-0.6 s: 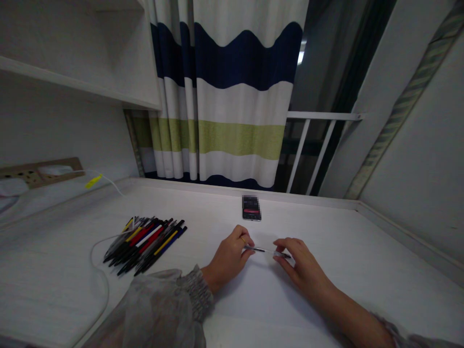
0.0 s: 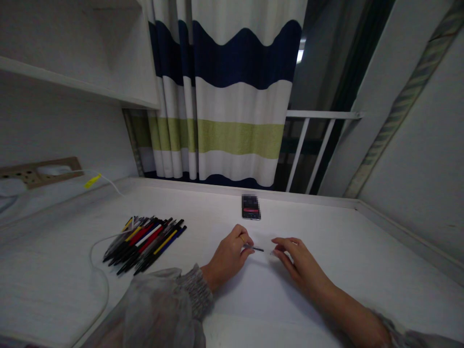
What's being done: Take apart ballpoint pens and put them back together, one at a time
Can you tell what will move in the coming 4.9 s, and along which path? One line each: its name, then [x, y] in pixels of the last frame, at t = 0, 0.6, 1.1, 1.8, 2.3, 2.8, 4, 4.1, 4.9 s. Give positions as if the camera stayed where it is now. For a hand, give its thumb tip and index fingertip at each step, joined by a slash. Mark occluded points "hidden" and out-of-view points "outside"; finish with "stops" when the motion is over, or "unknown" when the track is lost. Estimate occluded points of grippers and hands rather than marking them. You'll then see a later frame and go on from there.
clear gray ballpoint pen: [268, 251] [268, 251] [267, 251] [267, 251] [267, 251] [268, 253] [276, 245] [276, 245] [323, 246]
right hand: [276, 254]/[270, 243] [276, 255]/[270, 246] [275, 254]/[269, 243] [276, 256]/[269, 243] [274, 258]/[270, 250] [274, 252]/[271, 256] [282, 244]/[281, 240] [283, 244]/[282, 243] [333, 216]/[324, 223]

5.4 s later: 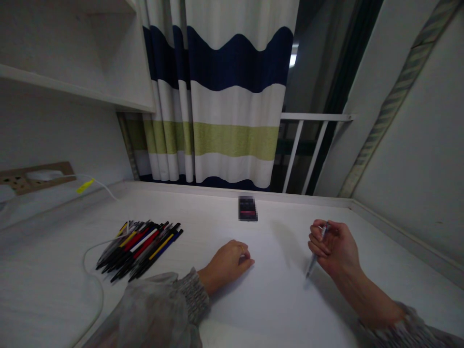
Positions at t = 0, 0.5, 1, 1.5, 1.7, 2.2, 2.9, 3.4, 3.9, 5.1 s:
clear gray ballpoint pen: [316, 252] [320, 247] [314, 249] [297, 234] [289, 241] [284, 241] [273, 229] [248, 230] [246, 231] [257, 220]
left hand: [251, 262]/[251, 262] [257, 291]/[260, 260] [265, 293]/[261, 256] [260, 284]/[261, 259] [259, 286]/[261, 260] [261, 285]/[263, 260] [265, 284]/[264, 258] [245, 256]/[233, 237] stops
right hand: [326, 221]/[319, 225] [331, 216]/[321, 225] [325, 218]/[324, 233] [292, 228]/[290, 233] [281, 236]/[277, 238] [265, 240]/[269, 248] [257, 235]/[259, 235] [239, 235]/[242, 237] [237, 235]/[241, 238] [255, 210]/[250, 219]

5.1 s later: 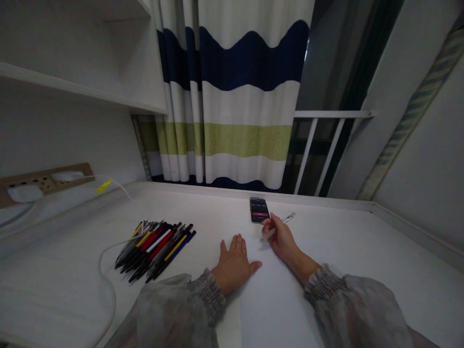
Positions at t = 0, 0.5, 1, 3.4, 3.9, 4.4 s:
clear gray ballpoint pen: [278, 225] [275, 234] [275, 234] [430, 254] [447, 259] [447, 259]
right hand: [270, 212]/[265, 222] [265, 220]/[267, 209] [270, 214]/[268, 218] [427, 260]/[430, 262] unknown

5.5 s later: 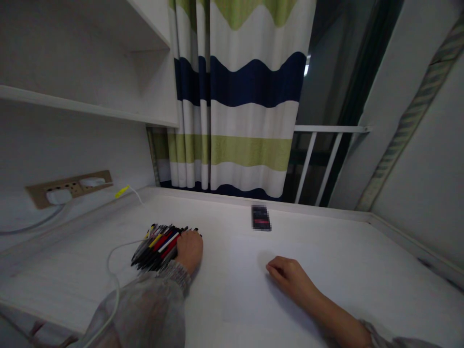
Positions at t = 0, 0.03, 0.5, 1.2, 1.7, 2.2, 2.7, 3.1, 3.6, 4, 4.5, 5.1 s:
blue ballpoint pen barrel: hidden hidden [269, 242] [296, 246] [295, 248] [295, 247] [290, 248] [285, 252] stops
black pen grip and tip: hidden hidden hidden [276, 258] [273, 259] [271, 258] [266, 254] [263, 252] [260, 251] stops
left hand: [194, 238]/[194, 239] [194, 238]/[194, 238] [261, 249]/[264, 248] [273, 256]/[268, 262] [269, 264]/[267, 266] [264, 258]/[267, 268] [260, 254]/[262, 263] [258, 250]/[259, 256] [256, 248]/[257, 255] stops
right hand: [269, 266]/[267, 276] [270, 265]/[267, 276] [268, 261]/[266, 267] [290, 241]/[288, 248] [287, 247]/[288, 251] [288, 249]/[286, 248] [291, 243]/[293, 248] [294, 240]/[295, 254] [291, 242]/[294, 256] [294, 240]/[292, 250] [290, 246]/[292, 254] [290, 250]/[291, 248]

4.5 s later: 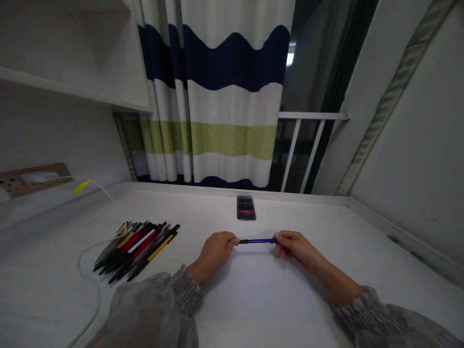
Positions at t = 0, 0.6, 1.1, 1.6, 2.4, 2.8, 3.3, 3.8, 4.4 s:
blue ballpoint pen barrel: [265, 241] [264, 240] [268, 239] [276, 240] [289, 235] [286, 237] [286, 240] [294, 243] [294, 243]
black pen grip and tip: [241, 242] [242, 242] [242, 240] [240, 241] [236, 239] [232, 237] [233, 236] [235, 235] [241, 257]
thin ink refill: hidden hidden hidden [255, 241] [255, 247] [251, 242] [253, 242] [260, 245] [262, 258]
small metal pen spring: hidden hidden hidden hidden hidden hidden hidden [250, 240] [255, 250]
left hand: [237, 239]/[237, 246] [236, 239]/[237, 246] [236, 238]/[237, 245] [235, 241]/[236, 244] [232, 238]/[233, 236] [228, 236]/[227, 237] [229, 238]/[228, 235] [232, 236]/[230, 235] [237, 266]/[245, 260]
right hand: [273, 234]/[275, 242] [273, 238]/[274, 236] [275, 234]/[276, 232] [279, 238]/[281, 236] [290, 230]/[290, 228] [288, 235]/[289, 234] [282, 240]/[278, 237] [267, 249]/[263, 254] [268, 264]/[256, 254]

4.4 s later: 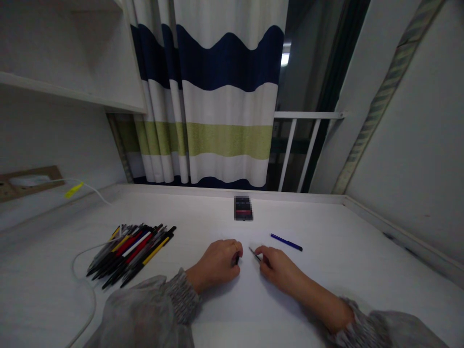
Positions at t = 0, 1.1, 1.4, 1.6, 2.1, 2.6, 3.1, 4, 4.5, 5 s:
blue ballpoint pen barrel: [286, 242] [286, 242] [286, 242] [286, 242] [286, 242] [286, 242] [286, 242] [284, 246] [290, 263] [290, 263]
thin ink refill: [258, 258] [256, 268] [257, 269] [256, 270] [262, 258] [262, 266] stops
small metal pen spring: [252, 250] [248, 257] stops
left hand: [233, 267]/[241, 261] [237, 266]/[243, 259] [242, 265]/[247, 255] [246, 268]/[250, 259] [245, 267]/[251, 261] [240, 267]/[252, 259] [239, 266]/[253, 259] [244, 258]/[246, 254] [241, 255]/[243, 247] [215, 241]/[210, 243]
right hand: [264, 264]/[253, 254] [260, 276]/[249, 253] [257, 272]/[248, 250] [257, 274]/[248, 251] [263, 262]/[256, 245] [267, 247]/[261, 241] [269, 249]/[266, 253] [287, 248]/[282, 241] [287, 246]/[287, 239] [300, 241]/[309, 244]

